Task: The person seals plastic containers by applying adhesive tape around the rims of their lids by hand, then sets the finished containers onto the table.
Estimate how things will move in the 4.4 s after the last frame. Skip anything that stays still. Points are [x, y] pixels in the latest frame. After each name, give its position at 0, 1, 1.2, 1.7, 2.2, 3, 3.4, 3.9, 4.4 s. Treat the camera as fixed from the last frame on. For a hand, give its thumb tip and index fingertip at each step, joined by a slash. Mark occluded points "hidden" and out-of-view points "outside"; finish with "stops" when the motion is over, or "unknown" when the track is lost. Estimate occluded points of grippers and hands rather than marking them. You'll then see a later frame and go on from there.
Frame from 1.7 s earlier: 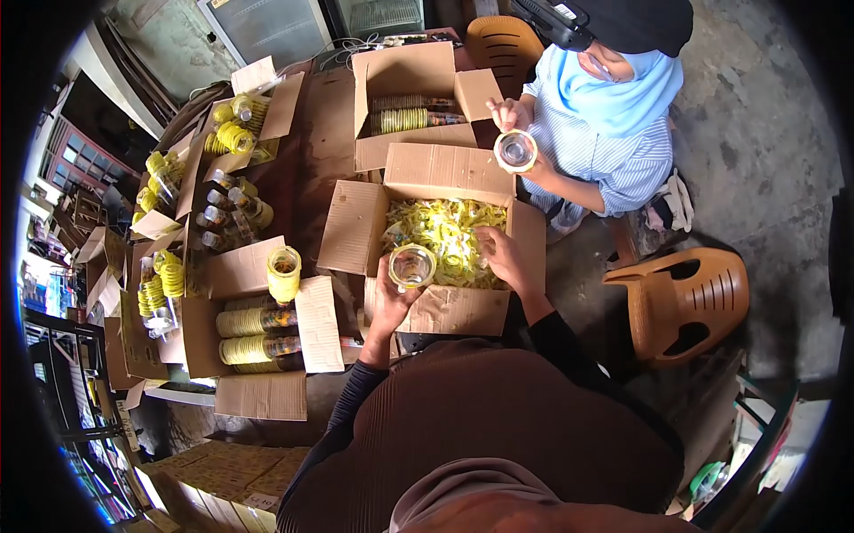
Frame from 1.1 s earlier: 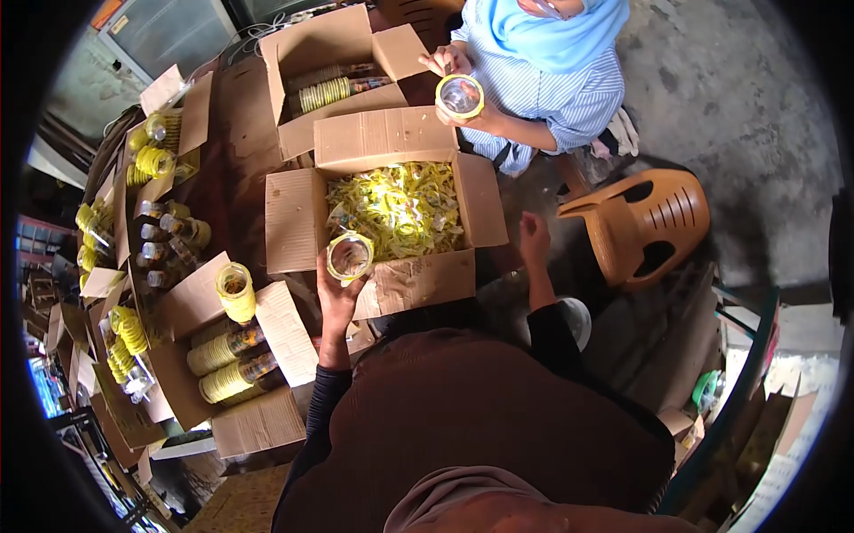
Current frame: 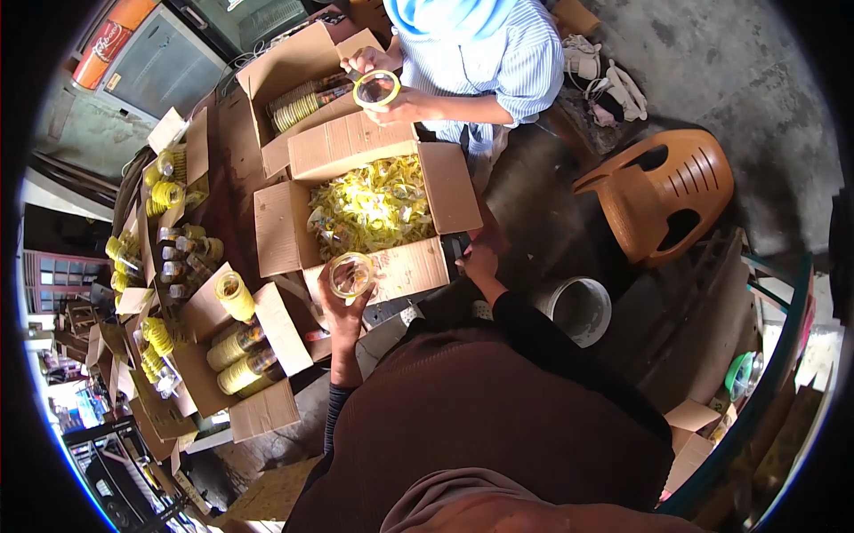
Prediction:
clear plastic container with yellow rim: [351, 276] [418, 299] [441, 294] [486, 274] [506, 278] [495, 291] [492, 298] [488, 298] [442, 307]
small metal cutter blade: hidden [481, 260] [495, 255] [526, 275] [533, 272] [516, 284] [494, 271] [475, 259] [460, 251]
left hand: [372, 283]/[334, 258] [446, 299]/[396, 277] [467, 289]/[422, 275] [503, 276]/[466, 260] [517, 280]/[487, 264] [509, 293]/[502, 282] [504, 298]/[499, 291] [503, 310]/[503, 302] [455, 318]/[452, 310]
right hand: [456, 258]/[467, 251] [484, 266]/[488, 258] [504, 263]/[506, 255] [524, 278]/[527, 274] [532, 277]/[536, 271] [526, 294]/[527, 285] [518, 295]/[521, 287] [511, 279]/[513, 275] [462, 260]/[467, 247]

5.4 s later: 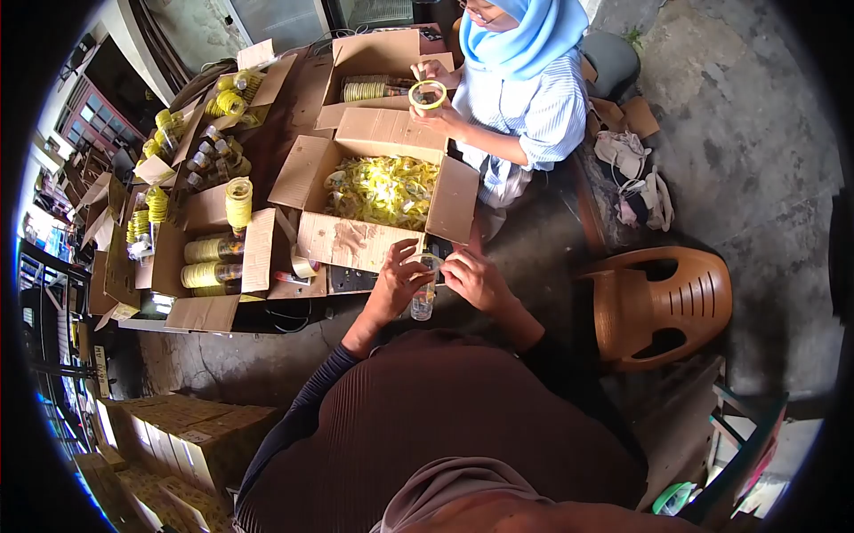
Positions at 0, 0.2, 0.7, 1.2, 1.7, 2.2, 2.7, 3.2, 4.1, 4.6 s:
clear plastic container with yellow rim: [424, 282] [427, 274] [435, 267] [432, 276] [426, 291] [431, 296] [402, 275] [402, 273] [318, 220] [323, 218]
left hand: [430, 278]/[427, 269] [434, 278]/[434, 271] [432, 281]/[436, 277] [432, 292]/[429, 257] [431, 309]/[426, 262] [442, 305]/[428, 272] [421, 284]/[397, 254] [419, 285]/[392, 245] [318, 236]/[314, 206] [312, 232]/[325, 204]
right hand: [445, 274]/[446, 267] [453, 273]/[453, 267] [474, 250]/[475, 245] [455, 267]/[453, 265] [445, 278]/[447, 278] [446, 279]/[451, 277] [438, 283]/[444, 278] [426, 265]/[425, 262] [371, 179]/[365, 172] [326, 201]/[329, 196]

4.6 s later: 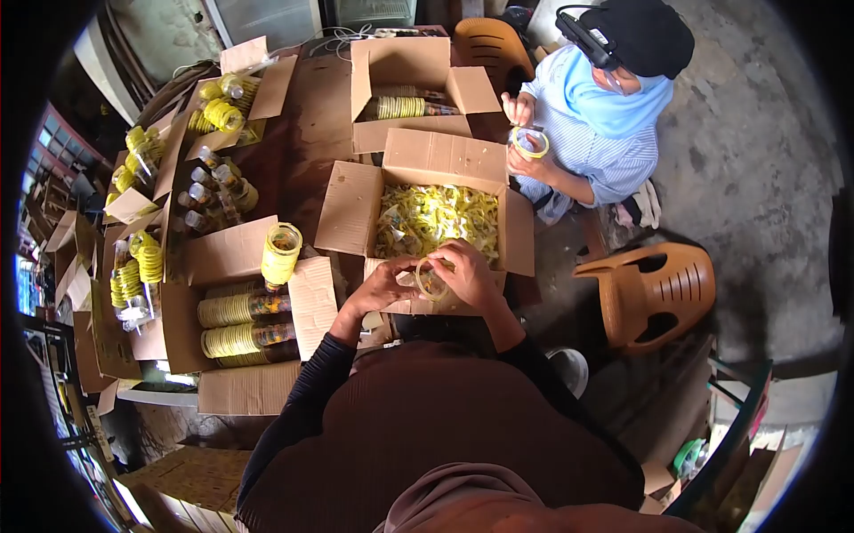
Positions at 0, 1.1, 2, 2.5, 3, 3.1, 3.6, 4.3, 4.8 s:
clear plastic container with yellow rim: [432, 278] [485, 231] [419, 274] [424, 283] [453, 283] [457, 283] [444, 287] [418, 301] [413, 299]
left hand: [420, 295]/[427, 260] [467, 260]/[456, 224] [408, 272]/[402, 261] [415, 272]/[412, 263] [447, 269]/[446, 261] [453, 270]/[453, 261] [439, 271]/[438, 262] [418, 283]/[416, 280] [404, 275]/[406, 273]
right hand: [434, 258]/[435, 252] [496, 218]/[500, 212] [434, 275]/[439, 267] [448, 273]/[445, 273] [473, 256]/[471, 252] [465, 261]/[465, 259] [452, 266]/[456, 264] [430, 285]/[435, 281] [437, 289]/[442, 285]

